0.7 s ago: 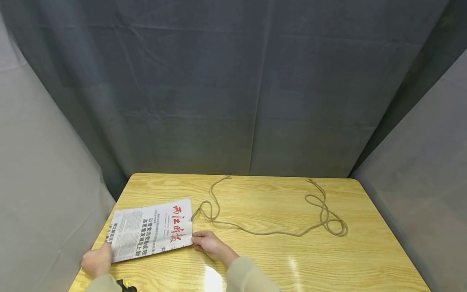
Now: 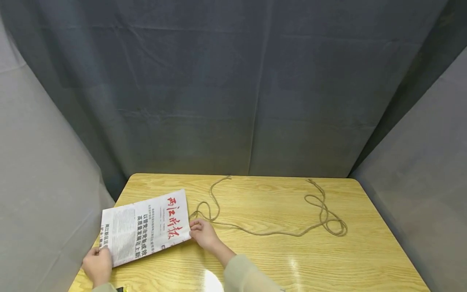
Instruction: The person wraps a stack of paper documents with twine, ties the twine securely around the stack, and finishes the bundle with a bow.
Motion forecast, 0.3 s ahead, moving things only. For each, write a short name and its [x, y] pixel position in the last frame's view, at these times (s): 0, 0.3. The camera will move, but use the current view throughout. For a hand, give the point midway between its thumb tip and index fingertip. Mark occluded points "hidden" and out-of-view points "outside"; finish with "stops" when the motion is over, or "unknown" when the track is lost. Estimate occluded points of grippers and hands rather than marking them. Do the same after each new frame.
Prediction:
stack of folded newspapers: [144, 227] [156, 220]
left hand: [114, 247] [126, 238]
right hand: [198, 227] [208, 220]

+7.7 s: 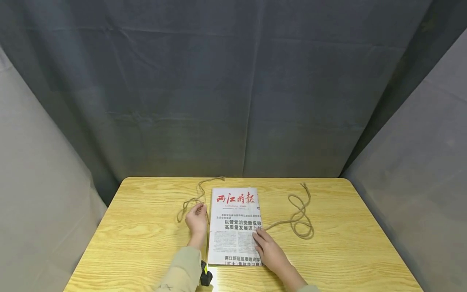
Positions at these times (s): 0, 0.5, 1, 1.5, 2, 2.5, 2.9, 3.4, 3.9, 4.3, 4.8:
brown twine: [279, 222] [278, 223] [277, 224] [277, 224] [277, 223] [277, 223] [275, 224] [256, 214] [274, 211] [276, 208] [276, 214]
left hand: [212, 203] [246, 215] [226, 215] [223, 219] [224, 228] stops
right hand: [260, 237] [260, 237] [260, 237] [260, 237] [260, 236] [248, 222] [242, 225] [257, 222] [285, 209] [298, 201] [290, 209]

